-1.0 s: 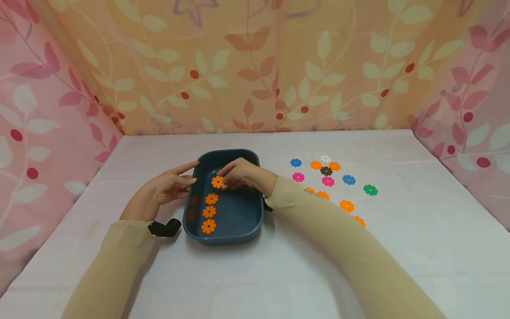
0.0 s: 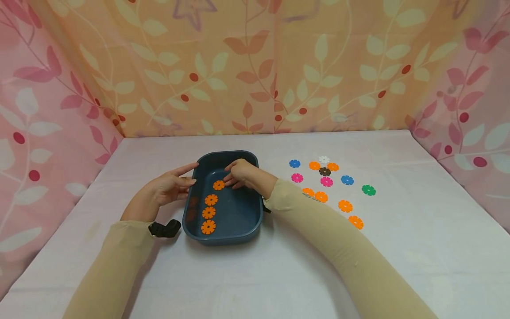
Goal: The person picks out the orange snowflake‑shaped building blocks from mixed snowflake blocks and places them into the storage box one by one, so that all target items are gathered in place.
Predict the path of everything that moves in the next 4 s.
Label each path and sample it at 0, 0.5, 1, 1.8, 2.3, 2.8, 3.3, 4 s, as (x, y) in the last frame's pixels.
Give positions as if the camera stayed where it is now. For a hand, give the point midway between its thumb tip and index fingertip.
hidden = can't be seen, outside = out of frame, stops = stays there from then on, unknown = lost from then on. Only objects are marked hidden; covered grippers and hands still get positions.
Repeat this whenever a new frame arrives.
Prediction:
right hand: (225, 172) (219, 175) (218, 166) (266, 159) (305, 171) (339, 203) (353, 223) (355, 225)

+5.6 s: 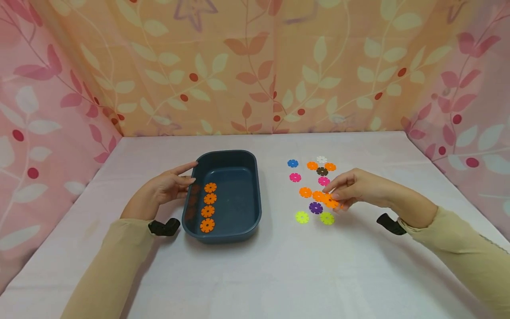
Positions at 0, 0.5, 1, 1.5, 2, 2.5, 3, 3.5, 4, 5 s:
orange snowflake block: (330, 200) (310, 192) (292, 191) (271, 191) (244, 195) (230, 205) (222, 215) (223, 224) stops
right hand: (328, 197) (309, 189) (293, 187) (271, 189) (245, 192) (228, 202) (219, 211) (219, 217) (215, 210) (249, 174)

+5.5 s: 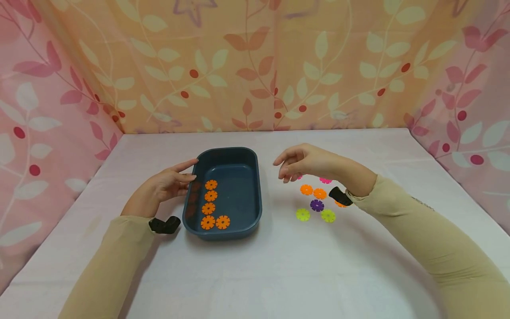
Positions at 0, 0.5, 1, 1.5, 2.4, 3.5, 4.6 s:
orange snowflake block: (340, 204) (340, 204) (340, 204) (340, 204) (340, 204) (343, 201) (321, 189)
right hand: (277, 169) (303, 172) (323, 176) (338, 190) (342, 204) (343, 201) (322, 184)

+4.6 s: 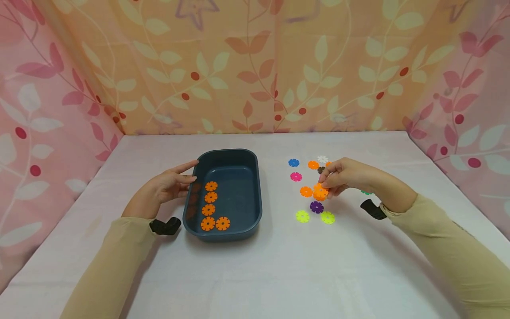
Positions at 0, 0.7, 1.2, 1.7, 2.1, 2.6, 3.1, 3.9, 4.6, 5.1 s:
orange snowflake block: (320, 191) (289, 181) (271, 181) (248, 182) (232, 185) (225, 192) (223, 203) (222, 207) stops
right hand: (322, 186) (291, 176) (271, 175) (247, 177) (230, 180) (221, 185) (217, 194) (216, 194) (216, 173) (226, 169)

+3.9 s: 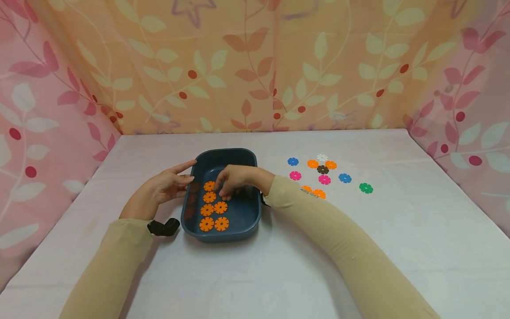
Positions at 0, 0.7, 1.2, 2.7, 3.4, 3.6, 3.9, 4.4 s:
right hand: (215, 194) (214, 173) (224, 169) (292, 164) (312, 180) (315, 184) (318, 190) (319, 196)

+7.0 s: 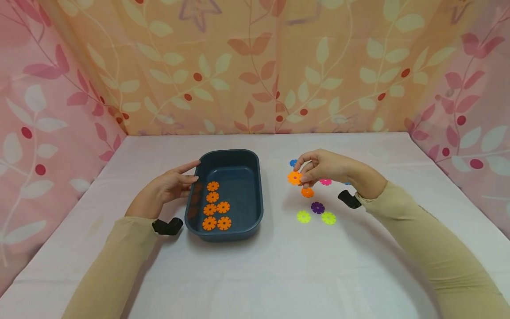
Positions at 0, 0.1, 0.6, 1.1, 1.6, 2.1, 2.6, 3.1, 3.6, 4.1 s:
orange snowflake block: (295, 178) (292, 176) (275, 174) (255, 171) (236, 177) (225, 180) (223, 189) (224, 193) stops
right hand: (298, 177) (294, 175) (276, 172) (258, 171) (237, 174) (223, 176) (221, 182) (222, 185) (220, 180) (220, 163)

